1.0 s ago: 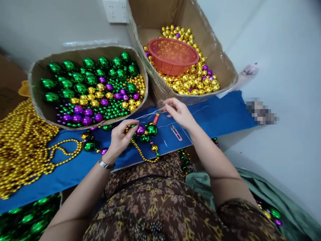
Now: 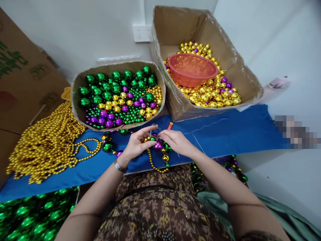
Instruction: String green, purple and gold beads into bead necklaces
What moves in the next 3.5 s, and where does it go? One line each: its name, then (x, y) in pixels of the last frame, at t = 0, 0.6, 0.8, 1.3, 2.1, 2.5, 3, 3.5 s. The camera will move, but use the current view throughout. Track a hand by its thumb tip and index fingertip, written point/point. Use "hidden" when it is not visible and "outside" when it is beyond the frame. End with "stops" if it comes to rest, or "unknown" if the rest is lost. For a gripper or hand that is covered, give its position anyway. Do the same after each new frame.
green, purple and gold bead necklace: (150, 143) (150, 142) (144, 140) (150, 142) (146, 147) stops
pink thread snips: (159, 136) (159, 135) (181, 134) (181, 146) stops
red lighter: (170, 126) (170, 126) (170, 126) (170, 126) (161, 131) (155, 135) (154, 135) hidden
left hand: (156, 143)/(156, 127) (155, 142)/(155, 126) (146, 133)/(141, 118) (150, 139)/(146, 121) (150, 144)/(148, 124) stops
right hand: (161, 135)/(157, 138) (166, 133)/(161, 135) (181, 134)/(179, 133) (173, 129)/(176, 127) (159, 133)/(156, 132) (151, 131)/(157, 138) (151, 131)/(155, 138) (156, 132)/(158, 135)

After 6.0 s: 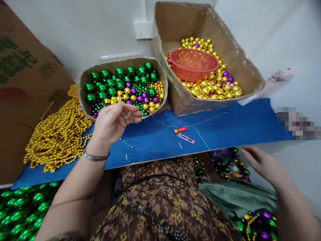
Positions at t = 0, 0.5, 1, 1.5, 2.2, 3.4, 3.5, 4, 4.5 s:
strand of small gold beads: hidden (108, 132) (108, 132) (108, 132) (112, 134) (109, 142) (108, 146) (106, 149) (107, 147)
left hand: (122, 99)/(136, 107) (126, 128)/(135, 132) (138, 140)/(143, 146) (146, 133)/(146, 137) (129, 148)/(127, 151) (145, 131)/(147, 131) (145, 132)/(147, 132) (144, 133)/(145, 136) (146, 134)/(146, 137)

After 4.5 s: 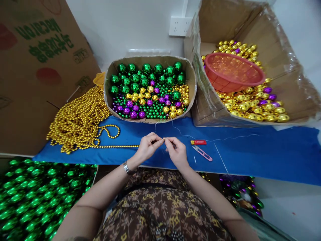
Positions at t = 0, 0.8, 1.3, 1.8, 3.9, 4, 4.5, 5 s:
strand of small gold beads: (123, 147) (117, 149) (118, 149) (119, 149) (180, 149) (175, 150) (167, 156) (166, 156)
left hand: (163, 140)/(162, 143) (158, 142)/(156, 145) (158, 141)/(157, 144) (156, 141)/(157, 143) (146, 155)/(150, 148) (145, 157)/(149, 153) (139, 158)/(139, 156) (135, 155)/(135, 154)
right hand: (167, 139)/(164, 141) (162, 141)/(161, 142) (160, 142)/(157, 140) (159, 143)/(157, 140) (216, 142)/(218, 142) (204, 144)/(206, 144) (197, 155)/(198, 156) (198, 156)/(198, 157)

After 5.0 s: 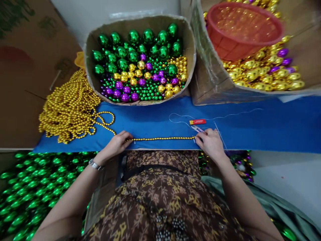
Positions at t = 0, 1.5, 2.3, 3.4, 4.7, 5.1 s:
pink thread snips: (197, 129) hidden (168, 118) (181, 136) (174, 127) (228, 146)
strand of small gold beads: (164, 139) (210, 111) (217, 110) hidden (212, 110) (211, 110)
left hand: (132, 140)/(132, 140) (114, 116)/(113, 120) (128, 120)/(126, 124) unknown
right hand: (196, 135)/(197, 137) (230, 111)/(228, 106) (165, 121)/(167, 118) (163, 139)/(161, 136) (171, 130)/(173, 126) (221, 147)/(222, 145)

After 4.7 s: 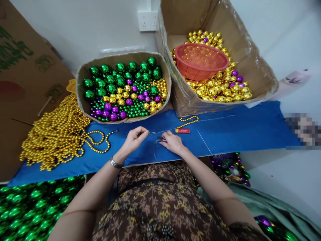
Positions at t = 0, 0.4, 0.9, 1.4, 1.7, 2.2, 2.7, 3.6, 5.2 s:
pink thread snips: (162, 139) (210, 151) (195, 142) stops
strand of small gold beads: (190, 121) (189, 121) (195, 120) (189, 120) (189, 120) (189, 119) (189, 120) (188, 120) (184, 116)
long beading needle: (204, 142) (204, 142) (200, 132) (174, 131) (159, 135) (157, 135) (157, 136) (164, 148) outside
left hand: (149, 132)/(148, 135) (148, 129)/(147, 133) (142, 126)/(140, 126) (150, 133)/(151, 133) (151, 135)/(151, 135) (151, 135)/(151, 135) (150, 136)/(151, 135) (150, 131)/(149, 133) (129, 114)/(130, 116)
right hand: (161, 142)/(162, 138) (205, 153)/(206, 151) (196, 137)/(199, 136) (180, 136)/(176, 133) (165, 141)/(159, 138) (164, 141)/(159, 138) (163, 141)/(159, 138) (157, 143)/(150, 139) (189, 46)/(178, 29)

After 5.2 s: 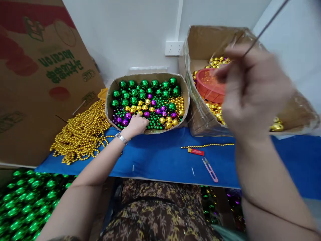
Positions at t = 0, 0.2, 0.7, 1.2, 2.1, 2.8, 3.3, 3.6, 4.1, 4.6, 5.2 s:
long beading needle: (263, 30) (178, 121) (170, 135) (163, 138) (161, 141) (161, 142) (161, 142) (164, 141) (163, 141) (168, 134) (166, 136)
small green bead: hidden hidden hidden (151, 125) (147, 129) (148, 133) (148, 131) (148, 130) (150, 132) (173, 141) (172, 143)
left hand: (145, 125)/(146, 127) (144, 126)/(147, 126) (148, 127)/(151, 127) (150, 124)/(151, 121) (147, 127)/(149, 125) (149, 130)/(149, 128) (149, 129)/(151, 128) (148, 129)/(152, 128) (151, 132)/(153, 126) (159, 124)/(161, 118) (157, 128)/(155, 119)
right hand: (219, 84)/(210, 69) (184, 125)/(175, 119) (176, 143)/(170, 138) (171, 149)/(167, 145) (171, 151)/(167, 147) (174, 153)/(169, 149) (174, 153)/(169, 149) (176, 153)/(171, 148) (176, 153)/(171, 148) (177, 146)/(174, 143) (177, 149)/(173, 146)

